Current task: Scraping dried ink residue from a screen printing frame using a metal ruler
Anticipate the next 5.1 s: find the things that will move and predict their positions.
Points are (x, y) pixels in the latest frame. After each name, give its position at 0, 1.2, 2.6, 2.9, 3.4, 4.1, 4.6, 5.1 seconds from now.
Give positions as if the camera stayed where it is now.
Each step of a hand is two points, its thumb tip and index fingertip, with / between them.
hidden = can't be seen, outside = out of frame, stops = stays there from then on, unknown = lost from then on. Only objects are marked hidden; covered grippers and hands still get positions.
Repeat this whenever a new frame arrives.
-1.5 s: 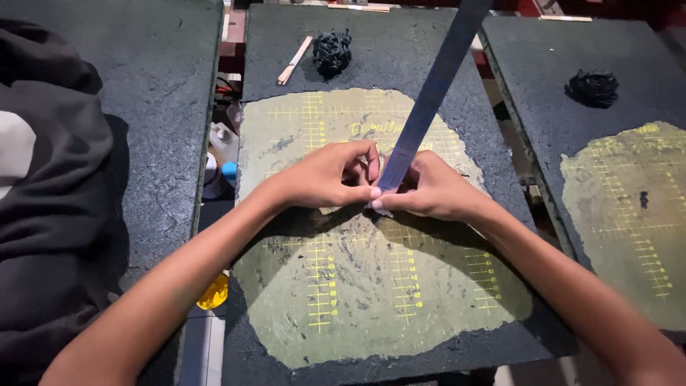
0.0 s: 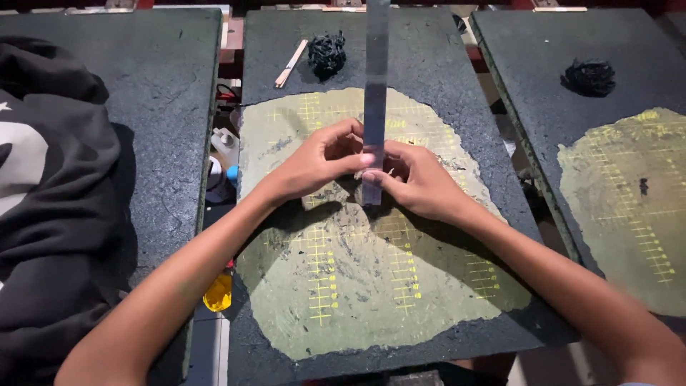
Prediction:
long metal ruler: (376, 91) (380, 97) (378, 97) (397, 95) (391, 99) (399, 97) (466, 104) (540, 102)
left hand: (375, 160)/(373, 146) (373, 167)/(362, 168) (374, 172)/(364, 173) (379, 160)/(375, 162) (371, 168)/(367, 171) (376, 169)/(377, 171) (372, 218)/(373, 191) (383, 202)/(375, 190)
right hand: (361, 172)/(361, 164) (361, 182)/(371, 181) (360, 185)/(375, 184) (370, 166)/(368, 165) (370, 178)/(372, 172) (365, 179)/(368, 176) (404, 172)/(400, 150) (429, 145)/(424, 141)

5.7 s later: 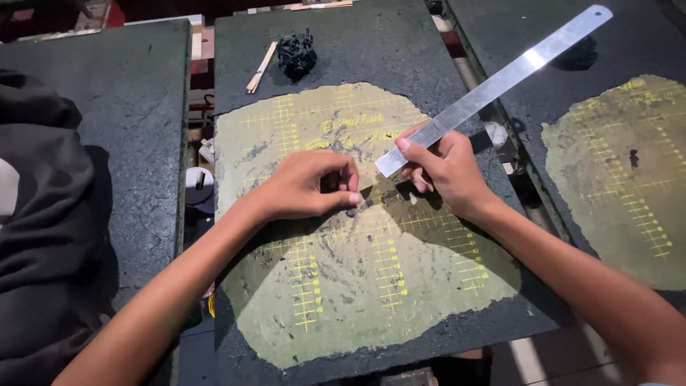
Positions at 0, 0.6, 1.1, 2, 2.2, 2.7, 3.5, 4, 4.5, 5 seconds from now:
long metal ruler: (491, 92) (482, 93) (482, 93) (481, 96) (484, 93) (481, 94) (478, 98) stops
left hand: (362, 199)/(355, 192) (361, 203)/(354, 191) (363, 203)/(357, 189) (363, 198)/(356, 181) (360, 184)/(356, 169) (363, 202)/(355, 176) (363, 208)/(358, 182) (350, 169)/(349, 163) (360, 200)/(356, 167) (358, 199)/(358, 170)

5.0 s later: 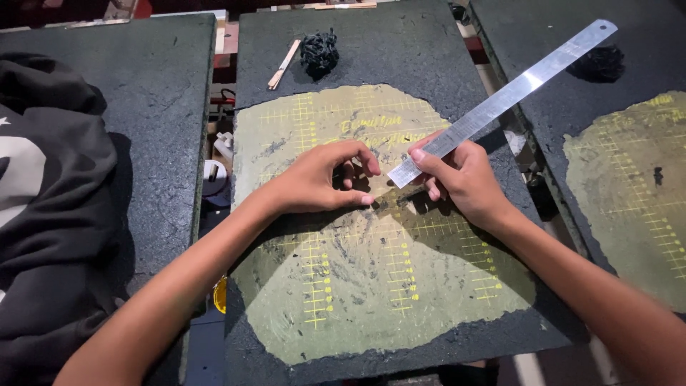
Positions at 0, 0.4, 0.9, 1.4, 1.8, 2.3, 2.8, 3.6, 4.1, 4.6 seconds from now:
long metal ruler: (499, 104) (498, 105) (513, 95) (508, 98) (504, 100) (504, 100) (509, 101) (407, 93) (415, 96) (416, 96)
left hand: (374, 201)/(375, 172) (369, 171)/(376, 160) (371, 194)/(378, 172) (369, 183)/(378, 171) (379, 212)/(378, 178) (374, 200)/(377, 175) (362, 163)/(366, 148) (309, 107)/(285, 138) (322, 118)/(292, 140) (324, 121)/(293, 140)
right hand: (415, 155)/(412, 151) (415, 154)/(411, 152) (412, 160)/(410, 153) (411, 162)/(409, 156) (411, 162)/(410, 156) (409, 162)/(407, 157) (409, 164)/(406, 158) (353, 182)/(358, 185) (358, 179)/(361, 183) (359, 177)/(362, 180)

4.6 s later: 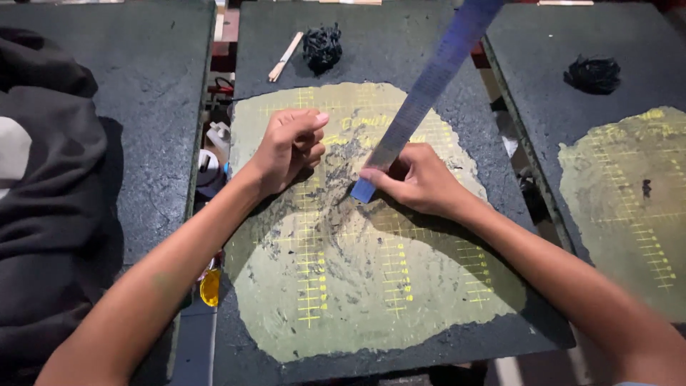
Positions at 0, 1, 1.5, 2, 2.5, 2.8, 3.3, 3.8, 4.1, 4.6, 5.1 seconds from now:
long metal ruler: (422, 96) (457, 95) (509, 102) (528, 88) (531, 82) (531, 79) (529, 83) (521, 85) (519, 84) (518, 82) (513, 83)
left hand: (328, 117)/(295, 134) (331, 121)/(298, 133) (364, 183)/(367, 164) (370, 191)/(375, 168) (372, 198)/(372, 173) (371, 202)/(372, 177) (365, 159)/(369, 149) (358, 197)/(346, 183) (327, 147)/(319, 142) (311, 57)/(298, 58) (319, 66)/(314, 69)
right hand: (361, 175)/(363, 178) (359, 170)/(367, 180) (417, 111)/(420, 126) (416, 110)/(411, 129) (410, 111)/(408, 127) (409, 116)/(408, 132) (410, 111)/(409, 130) (409, 113)/(407, 134) (410, 114)/(409, 133) (405, 116)/(402, 151) (403, 119)/(398, 142)

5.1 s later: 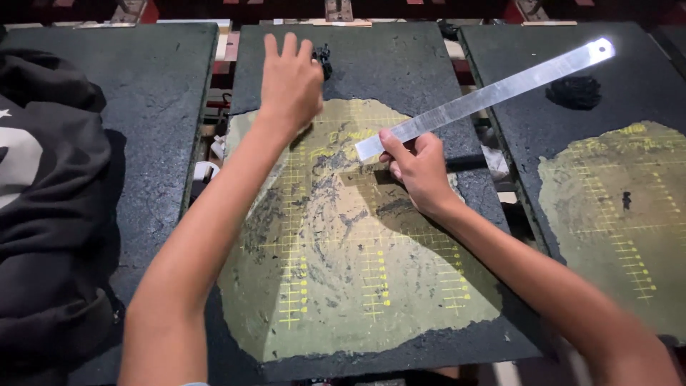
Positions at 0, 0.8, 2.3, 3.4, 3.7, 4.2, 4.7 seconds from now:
long metal ruler: (482, 100) (542, 66) (474, 103) (457, 107) (469, 128) (460, 108) (379, 64)
left hand: (310, 83)/(305, 86) (372, 285)/(359, 218) (393, 327)/(397, 244) (393, 325)/(395, 243) (391, 324)/(394, 244) (391, 325)/(395, 244) (384, 326)/(393, 246)
right hand: (382, 133)/(379, 154) (443, 89)/(444, 83) (341, 147)/(354, 156) (334, 152)/(347, 159) (342, 140)/(357, 148) (329, 153)/(340, 157) (319, 92)/(327, 122)

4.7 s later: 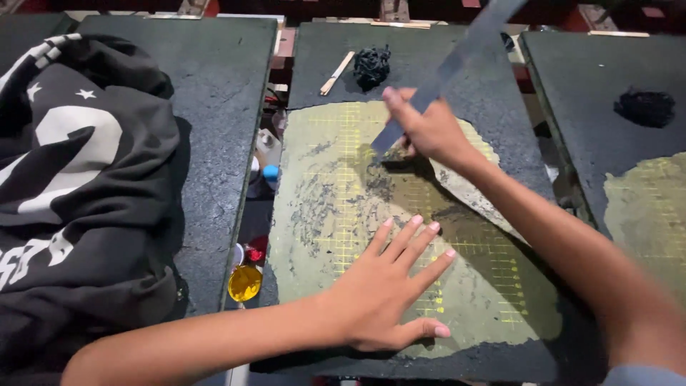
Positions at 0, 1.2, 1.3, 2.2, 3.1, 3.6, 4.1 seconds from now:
long metal ruler: (452, 66) (423, 71) (426, 70) (427, 70) (419, 76) (415, 73) (428, 68)
right hand: (387, 92)/(390, 122) (376, 104)/(393, 130) (376, 103)/(391, 131) (374, 108)/(386, 131) (370, 110)/(381, 134) (361, 122)/(383, 143) (368, 114)/(381, 141)

